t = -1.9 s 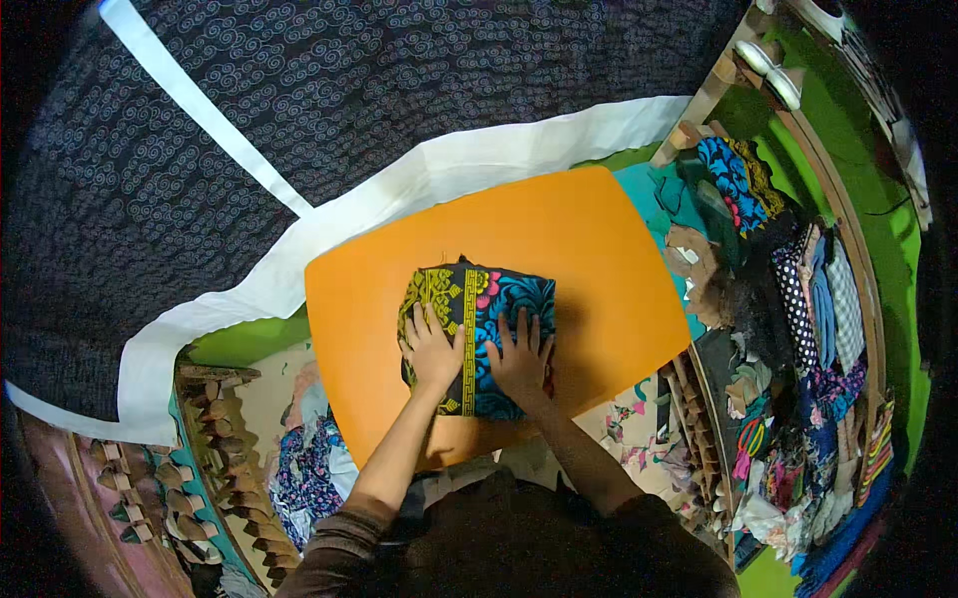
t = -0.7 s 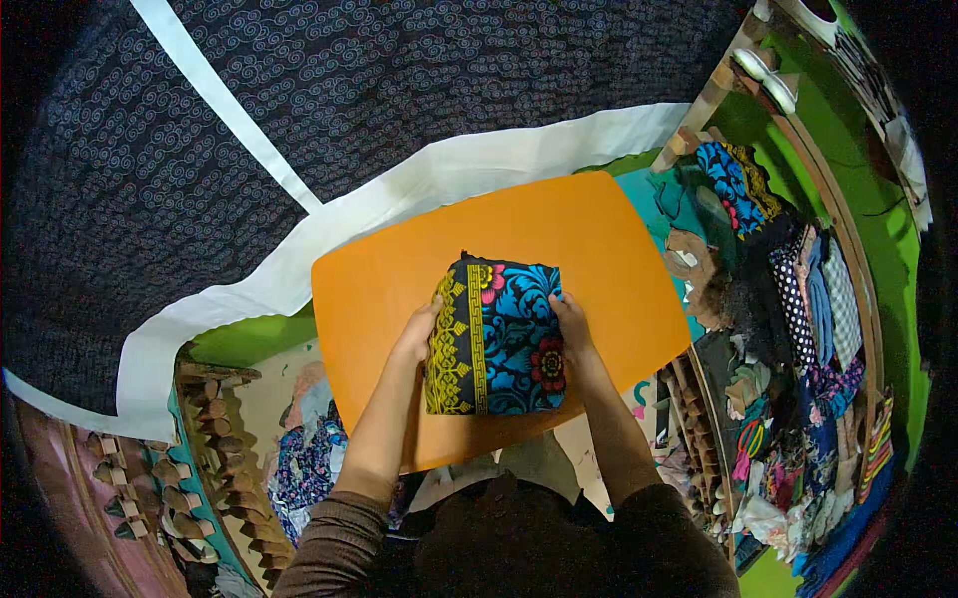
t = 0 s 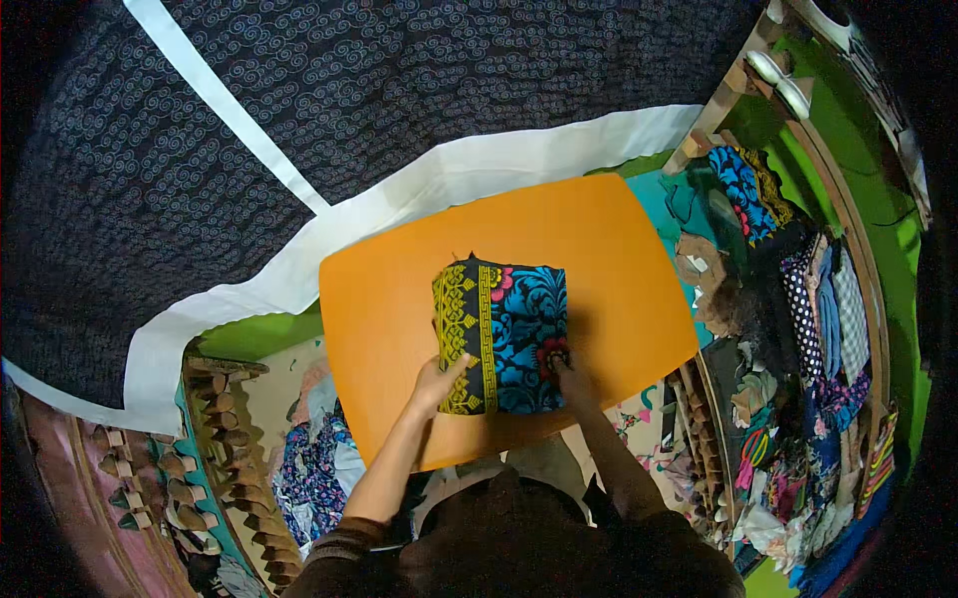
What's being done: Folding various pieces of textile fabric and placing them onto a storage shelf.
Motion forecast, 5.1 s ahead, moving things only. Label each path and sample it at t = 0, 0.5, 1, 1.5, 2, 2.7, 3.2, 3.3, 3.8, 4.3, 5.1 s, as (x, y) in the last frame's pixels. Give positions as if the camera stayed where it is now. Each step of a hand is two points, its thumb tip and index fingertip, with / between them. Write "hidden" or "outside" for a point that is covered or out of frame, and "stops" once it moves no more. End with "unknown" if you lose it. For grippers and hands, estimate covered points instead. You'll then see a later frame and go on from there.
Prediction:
black cloth with blue floral and yellow pattern: (501, 338) (496, 349) (514, 401) (699, 496) (849, 520) (897, 444) hidden (894, 447) hidden hidden hidden
left hand: (462, 356)/(456, 359) (462, 364)/(446, 356) (466, 393)/(476, 392) (652, 460)/(656, 453) (855, 453)/(845, 464) (906, 385)/(895, 387) (890, 439)/(900, 410) (886, 437)/(893, 407) (812, 479)/(829, 458) (607, 556)/(598, 543) outside
right hand: (549, 358)/(562, 343) (553, 360)/(560, 345) (554, 414)/(547, 406) (708, 517)/(707, 498) (834, 543)/(847, 523) unknown

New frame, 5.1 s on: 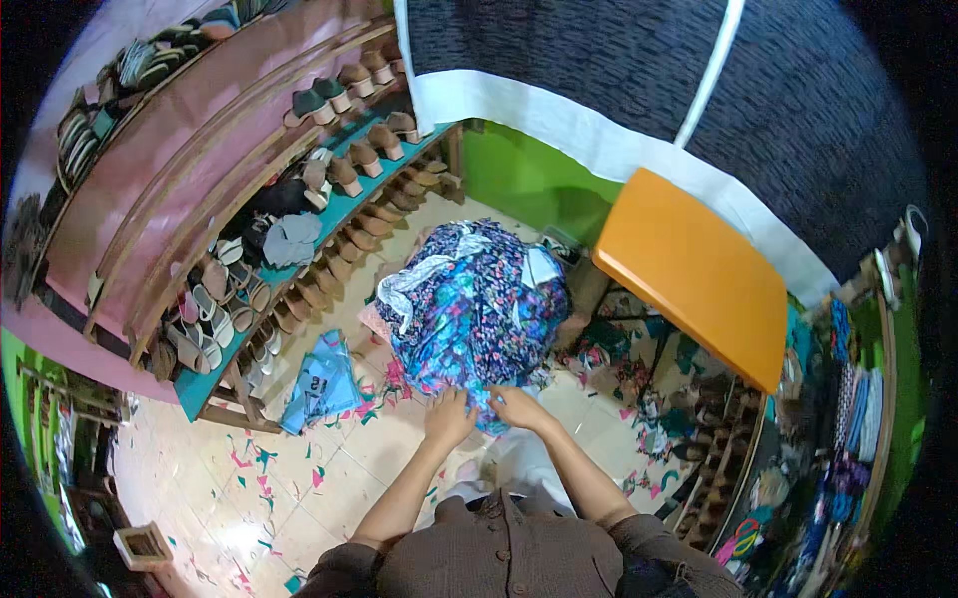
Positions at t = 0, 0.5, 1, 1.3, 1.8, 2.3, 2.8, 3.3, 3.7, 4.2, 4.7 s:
navy floral garment with white lace: (482, 284) (479, 304) (481, 304) (481, 293) (490, 311) (500, 339) (557, 415) (668, 474) (656, 404) (651, 315) (715, 284)
left hand: (477, 409)/(464, 392) (503, 333)/(479, 317) (502, 290)/(496, 289) (551, 286)/(549, 287) (479, 352)/(487, 356) (521, 391)/(517, 370) (693, 469)/(698, 455) (757, 473)/(734, 471) (749, 392)/(753, 370) (745, 230)/(765, 219) (700, 187)/(705, 172)
right hand: (489, 400)/(488, 386) (509, 316)/(516, 305) (518, 285)/(514, 294) (536, 256)/(528, 258) (525, 424)/(518, 418) (537, 474)/(521, 448) (660, 465)/(655, 450) (739, 469)/(736, 438) (763, 417)/(758, 399) (748, 364)/(740, 337) (848, 247)/(850, 232)

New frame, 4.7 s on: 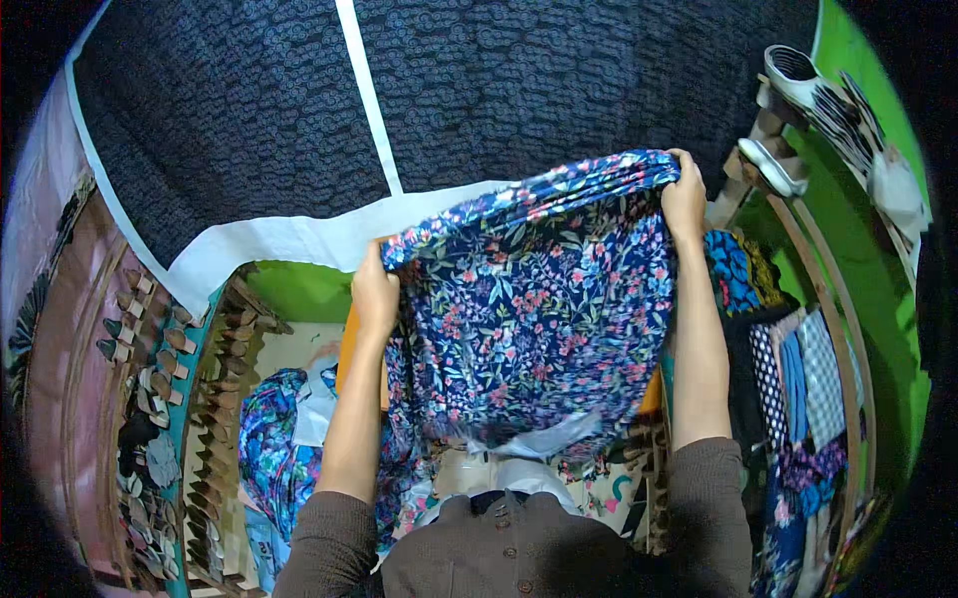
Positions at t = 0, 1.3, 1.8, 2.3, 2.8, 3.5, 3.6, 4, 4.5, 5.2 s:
navy floral garment with white lace: (527, 314) (519, 328) (524, 329) (528, 334) (508, 331) (508, 335) (494, 345) (510, 441) (519, 542) outside
left hand: (382, 273)/(382, 248) (446, 308)/(441, 300) (431, 317)/(429, 303) (455, 327)/(440, 319) (432, 311)/(435, 303) (418, 356)/(426, 354) (418, 379)/(428, 371) (408, 485)/(425, 466) (447, 566)/(462, 554) outside
right hand: (675, 181)/(669, 156) (561, 336)/(571, 304) (607, 294)/(591, 279) (617, 347)/(622, 342) (553, 370)/(579, 369) (508, 376)/(504, 370) (511, 380)/(498, 378) (552, 476)/(529, 469) (534, 565)/(540, 536) outside

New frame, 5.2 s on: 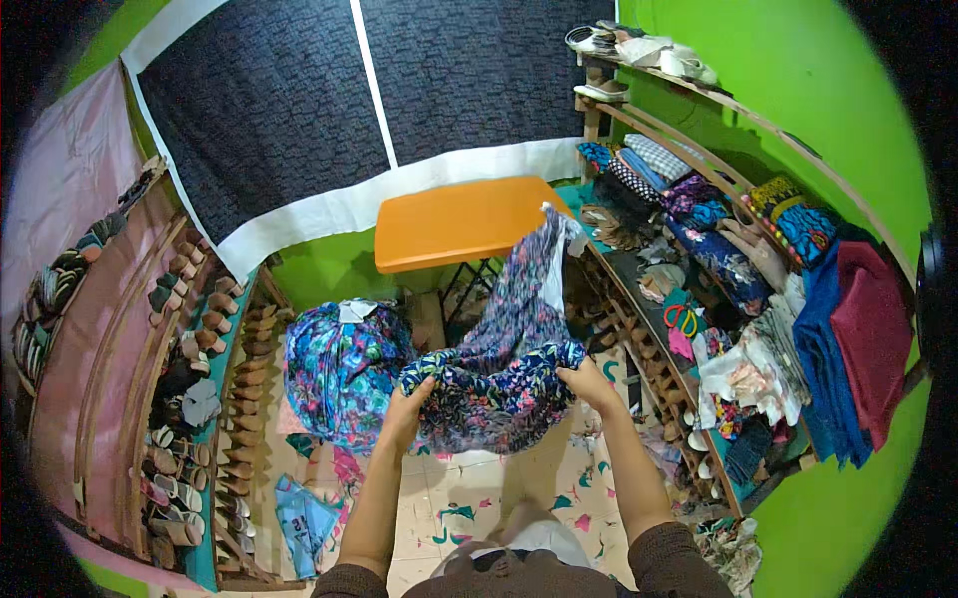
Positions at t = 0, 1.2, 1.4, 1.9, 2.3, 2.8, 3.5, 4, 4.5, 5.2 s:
navy floral garment with white lace: (497, 366) (532, 451) (524, 423) (493, 328) (478, 254) (472, 192) (474, 168) (491, 178) (474, 184) (455, 171)
left hand: (429, 379)/(434, 373) (336, 396)/(322, 389) (331, 367)/(316, 324) (357, 257)/(359, 247) (373, 191)/(375, 176) (367, 166)/(362, 168) (463, 114)/(470, 122) (457, 207)/(462, 206) (399, 165)/(404, 156) (386, 126)/(386, 128)
right hand: (554, 371)/(549, 350) (687, 292)/(684, 295) (675, 257)/(674, 261) (608, 199)/(606, 201) (578, 154)/(577, 156) (559, 133)/(557, 135) (469, 132)/(463, 127) (496, 130)/(487, 123) (534, 163)/(536, 162) (507, 123)/(507, 118)

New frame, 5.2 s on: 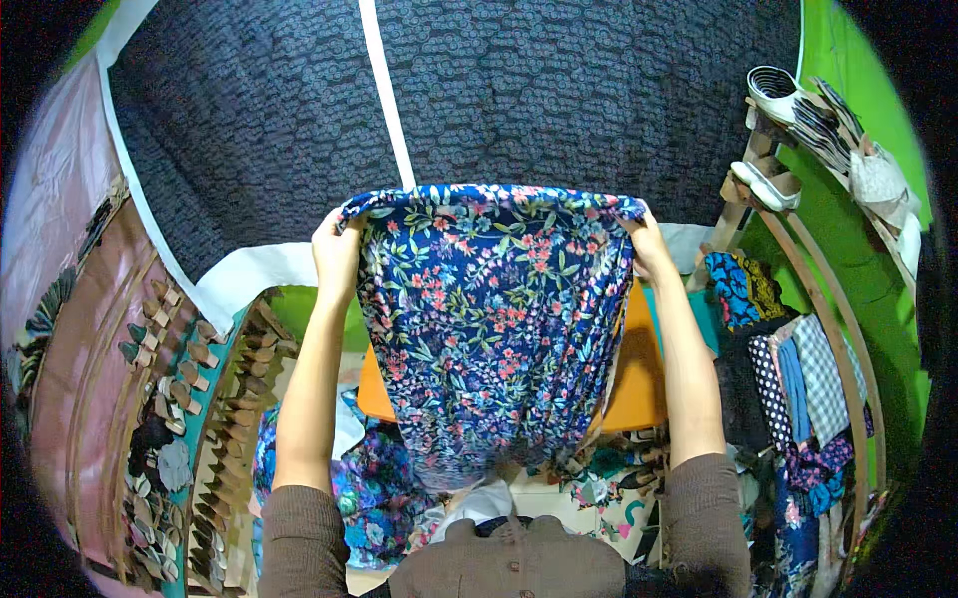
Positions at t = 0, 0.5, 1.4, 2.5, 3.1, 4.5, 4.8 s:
navy floral garment with white lace: (494, 321) (493, 307) (499, 354) (504, 391) (499, 491) (532, 353) (542, 355)
left hand: (364, 211)/(370, 210) (401, 212)/(402, 212) (438, 429)/(410, 410) (469, 471)/(464, 465) (496, 577)/(492, 561) (412, 293)/(402, 287) (431, 271)/(404, 261)
right hand: (618, 215)/(620, 202) (568, 204)/(577, 198) (570, 401)/(605, 381) (554, 461)/(554, 446) (510, 572)/(510, 558) (624, 254)/(626, 253) (606, 245)/(607, 250)

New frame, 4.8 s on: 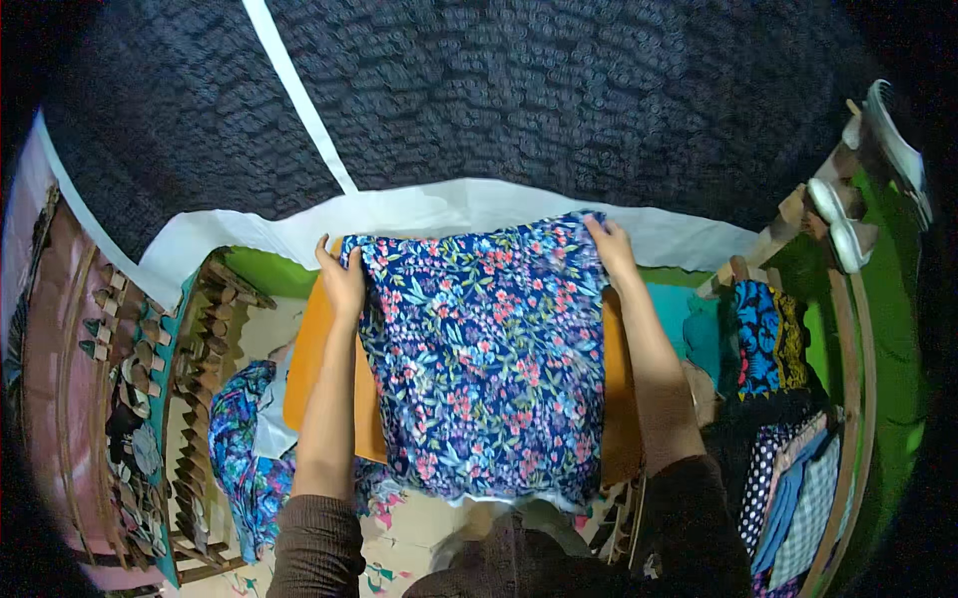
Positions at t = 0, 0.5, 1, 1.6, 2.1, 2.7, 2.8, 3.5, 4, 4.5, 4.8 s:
navy floral garment with white lace: (485, 359) (484, 359) (471, 311) (468, 366) (484, 374) (486, 370) (490, 369) (502, 379) (524, 364) (517, 367) (516, 375)
left hand: (355, 251)/(324, 238) (422, 403)/(378, 386) (366, 291)/(367, 277) (367, 429)/(368, 426) (401, 451)/(389, 451) (368, 379)/(404, 378) (372, 368)/(405, 372) (439, 327)/(461, 334) (511, 363)/(529, 337) (525, 319)/(529, 282) (526, 338)/(524, 312)
right hand: (582, 223)/(583, 227) (570, 372)/(596, 358) (593, 256)/(587, 248) (590, 410)/(588, 390) (594, 355)/(599, 341) (417, 454)/(413, 430) (415, 456)/(413, 428) (548, 426)/(537, 407) (531, 365)/(552, 349) (547, 372)/(576, 342) (546, 394)/(562, 364)

